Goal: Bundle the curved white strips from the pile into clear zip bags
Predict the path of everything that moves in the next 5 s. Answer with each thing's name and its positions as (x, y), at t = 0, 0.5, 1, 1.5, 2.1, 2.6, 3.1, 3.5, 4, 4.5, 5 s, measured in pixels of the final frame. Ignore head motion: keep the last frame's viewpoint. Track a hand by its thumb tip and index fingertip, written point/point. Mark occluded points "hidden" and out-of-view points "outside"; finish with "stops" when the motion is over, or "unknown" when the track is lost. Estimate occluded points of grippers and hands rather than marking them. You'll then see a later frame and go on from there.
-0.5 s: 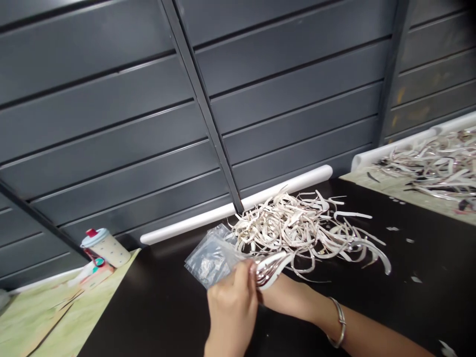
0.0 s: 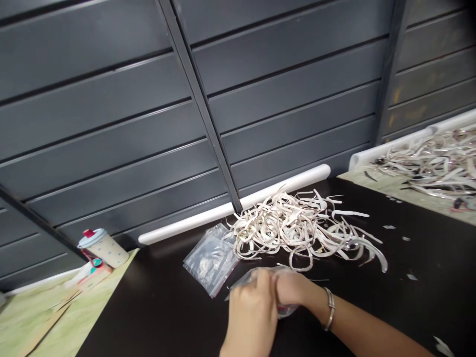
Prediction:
clear zip bag: (257, 290) (250, 280) (249, 263) (252, 273) (249, 278) (181, 270) (152, 265) stops
bundle of curved white strips: (261, 280) (252, 295) (253, 277) (252, 292) (251, 300) (194, 281) (158, 264) stops
left hand: (269, 280)/(272, 287) (220, 252)/(224, 261) (217, 244)/(219, 253) (226, 243)/(227, 255) (222, 243)/(222, 256) (155, 249)/(160, 248) (135, 251)/(132, 250) (232, 269)/(222, 256) (252, 270)/(241, 257) (284, 286)/(287, 299) (280, 280)/(285, 292)
right hand: (254, 298)/(255, 303) (256, 266)/(260, 276) (261, 237)/(268, 244) (262, 244)/(263, 245) (264, 247)/(273, 258) (273, 232)/(278, 242) (281, 228)/(286, 239) (283, 234)/(290, 245) (279, 219)/(279, 228) (256, 243)/(241, 226) (247, 226)/(247, 221)

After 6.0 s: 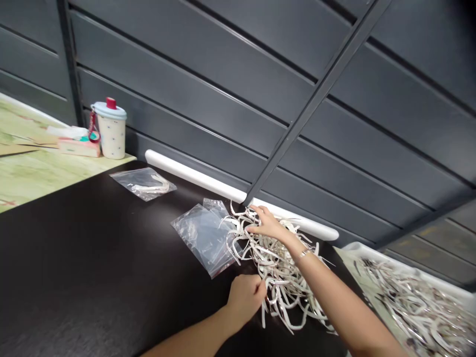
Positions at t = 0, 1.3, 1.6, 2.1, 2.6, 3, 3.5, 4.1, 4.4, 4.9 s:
tangled pile of white strips: (279, 268) (283, 265) (286, 267) (280, 266) (298, 285) (293, 282) (301, 268) (330, 276) (370, 288) (370, 288)
bundle of curved white strips: hidden hidden hidden hidden hidden hidden hidden hidden (261, 261) (277, 279)
left hand: (260, 282)/(258, 299) (260, 279)/(256, 296) (262, 281)/(255, 298) (262, 282)/(257, 298) (265, 285)/(262, 299) (266, 287)/(261, 300) (254, 264)/(256, 272) (252, 264)/(254, 266) (259, 270)/(260, 267) (292, 260)/(285, 266)
right hand: (249, 229)/(251, 206) (294, 279)/(288, 267) (295, 252)/(289, 242) (245, 233)/(247, 231) (282, 248)/(281, 252) (298, 259)/(293, 246) (277, 292)/(273, 268) (274, 287)/(269, 271) (303, 283)/(297, 283) (300, 285)/(286, 287)

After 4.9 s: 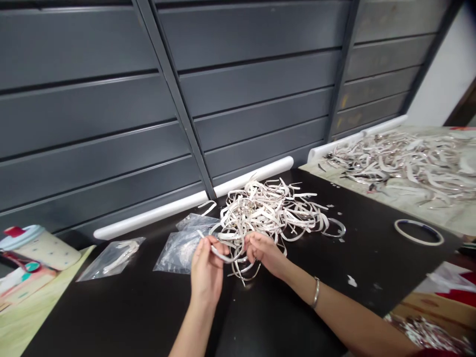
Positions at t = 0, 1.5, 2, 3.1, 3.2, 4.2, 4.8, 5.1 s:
bundle of curved white strips: (223, 252) (216, 237) (202, 234) (210, 234) (218, 234) (199, 231) (197, 231) (214, 239)
left hand: (210, 237)/(216, 242) (213, 230)/(221, 229) (199, 228)/(207, 231) (215, 230)/(220, 225) (225, 232)/(229, 228) (199, 227)/(207, 224) (203, 228)/(204, 223) (207, 230)/(210, 224)
right hand: (250, 237)/(247, 245) (229, 244)/(234, 250) (237, 223)/(236, 226) (240, 234)/(246, 236) (235, 235)/(240, 239) (232, 233)/(232, 234) (246, 205)/(253, 215) (251, 198)/(255, 203)

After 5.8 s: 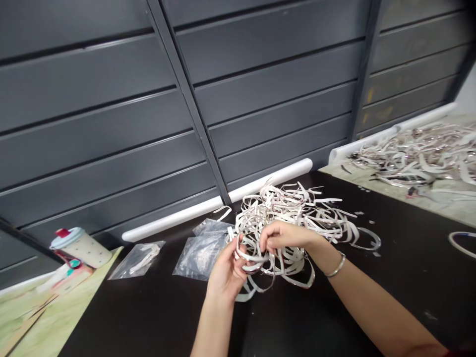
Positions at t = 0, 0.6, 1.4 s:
bundle of curved white strips: (247, 258) (249, 239) (252, 253)
left hand: (238, 237)/(243, 237) (253, 245)/(257, 239) (254, 242)/(260, 251)
right hand: (265, 247)/(262, 251) (259, 225)/(267, 236) (248, 237)/(257, 244)

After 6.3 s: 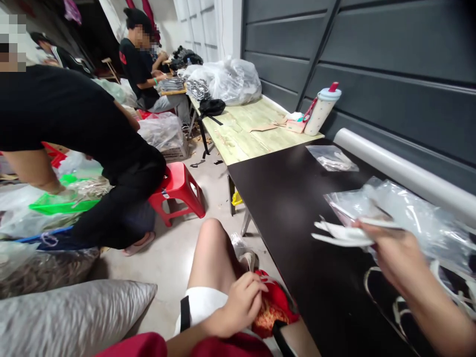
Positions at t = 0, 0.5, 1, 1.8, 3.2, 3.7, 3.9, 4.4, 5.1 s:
bundle of curved white strips: (347, 234) (291, 210) (293, 210) (386, 270) (468, 327) outside outside outside outside
left hand: (258, 295)/(269, 296) (248, 269)/(249, 267) (252, 242)/(251, 241) (404, 290)/(406, 280) (469, 334)/(471, 356) outside outside outside outside
right hand: (358, 228)/(354, 224) (295, 208)/(299, 212) (295, 207)/(298, 210) (381, 299)/(382, 285) outside outside outside (457, 338)/outside (430, 349)/outside

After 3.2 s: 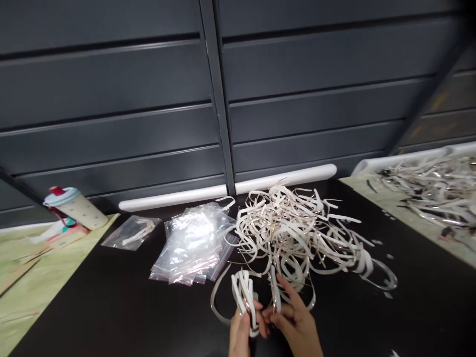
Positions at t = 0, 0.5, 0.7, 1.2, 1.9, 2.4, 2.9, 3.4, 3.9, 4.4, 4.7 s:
bundle of curved white strips: (245, 297) (254, 303) (253, 304) (253, 303) (256, 307) outside (302, 301) (313, 289) (312, 297) (303, 325) (302, 332)
curved white strip: (213, 296) (213, 296) (213, 296) (213, 296) (213, 296) (213, 296) outside (306, 354) (300, 335) (284, 333) hidden
left hand: (245, 311)/(260, 308) (255, 317)/(265, 308) (251, 312)/(263, 301) (253, 312)/(256, 304) (267, 330)/(272, 335) outside (268, 352)/(257, 294) (251, 301)/(261, 279) (295, 335)/(289, 333) (294, 333)/(280, 325) (292, 320)/(280, 325)
right hand: (270, 309)/(273, 275) (261, 326)/(265, 291) (254, 326)/(257, 297) (248, 319)/(258, 285) (252, 354)/(261, 283) outside (294, 277)/(285, 279) (308, 267)/(299, 268) (301, 287)/(292, 289) outside outside

